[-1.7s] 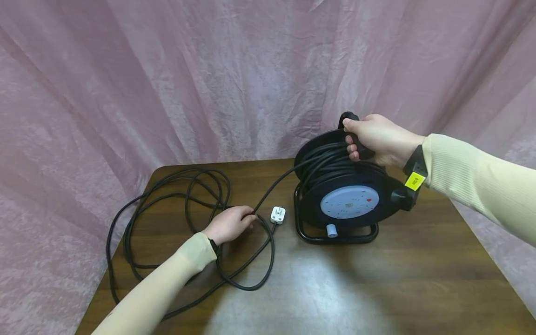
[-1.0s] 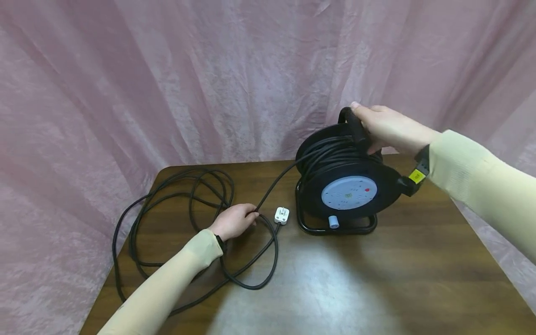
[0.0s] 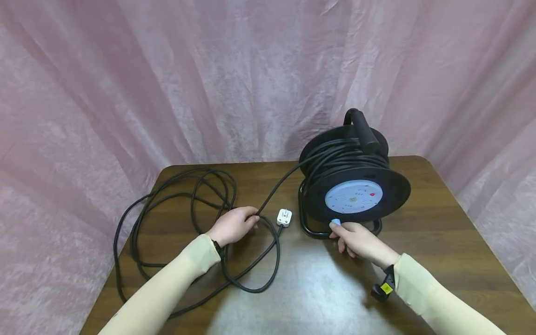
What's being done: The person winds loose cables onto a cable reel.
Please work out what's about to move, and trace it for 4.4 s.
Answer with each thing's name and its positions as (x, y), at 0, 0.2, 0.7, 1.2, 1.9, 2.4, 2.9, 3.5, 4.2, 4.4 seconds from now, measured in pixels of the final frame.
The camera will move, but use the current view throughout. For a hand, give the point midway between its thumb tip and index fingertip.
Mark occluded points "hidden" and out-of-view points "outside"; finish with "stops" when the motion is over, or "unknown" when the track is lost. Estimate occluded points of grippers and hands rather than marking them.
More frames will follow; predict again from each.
left hand: (257, 217) (259, 216) (262, 214) (265, 206) (268, 200) (269, 193) (269, 189) (274, 187) stops
right hand: (328, 231) (324, 229) (314, 227) (307, 223) (305, 210) (312, 201) (325, 193) (346, 187) (365, 186) (369, 186)

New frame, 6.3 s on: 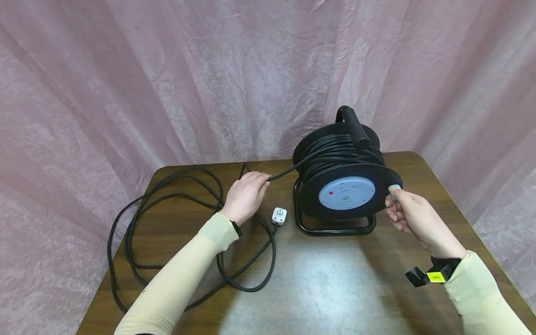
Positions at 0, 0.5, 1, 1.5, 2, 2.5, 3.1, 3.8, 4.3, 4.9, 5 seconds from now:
left hand: (268, 180) (268, 177) (271, 175) (277, 170) (279, 173) (266, 187) (241, 200) (246, 206) (252, 209) stops
right hand: (384, 198) (383, 203) (380, 210) (373, 216) (364, 221) (361, 222) (354, 224) (345, 225) (339, 228) (332, 228) (331, 228)

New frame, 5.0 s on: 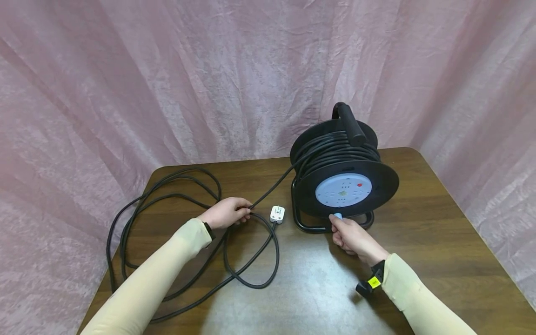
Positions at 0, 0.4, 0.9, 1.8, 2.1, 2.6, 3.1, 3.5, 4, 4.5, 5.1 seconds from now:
left hand: (248, 210) (249, 211) (248, 210) (255, 210) (255, 215) (252, 215) (249, 220) stops
right hand: (328, 225) (322, 225) (317, 224) (307, 221) (304, 220) (299, 217) (295, 212) (293, 206) (296, 199) (299, 195) (311, 187)

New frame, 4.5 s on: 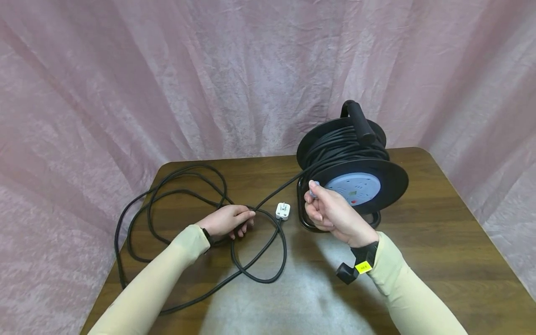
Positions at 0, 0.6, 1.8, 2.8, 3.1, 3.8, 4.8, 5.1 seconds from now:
left hand: (250, 218) (250, 218) (243, 214) (243, 211) (244, 210) (247, 208) (250, 201) (251, 202)
right hand: (306, 193) (319, 186) (345, 180) (367, 178) (371, 179) (384, 184) (390, 194) (389, 198)

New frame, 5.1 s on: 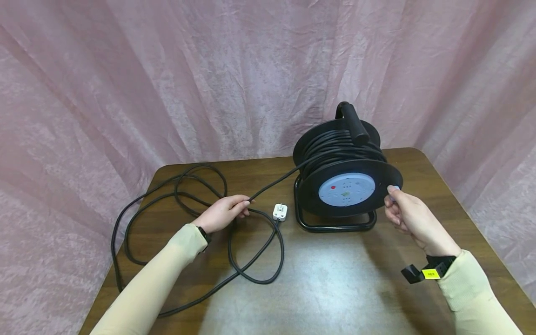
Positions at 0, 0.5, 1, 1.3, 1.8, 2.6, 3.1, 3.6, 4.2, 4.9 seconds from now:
right hand: (383, 198) (377, 204) (371, 211) (367, 214) (357, 220) (345, 223) (335, 225) (330, 225) (324, 225) (317, 224)

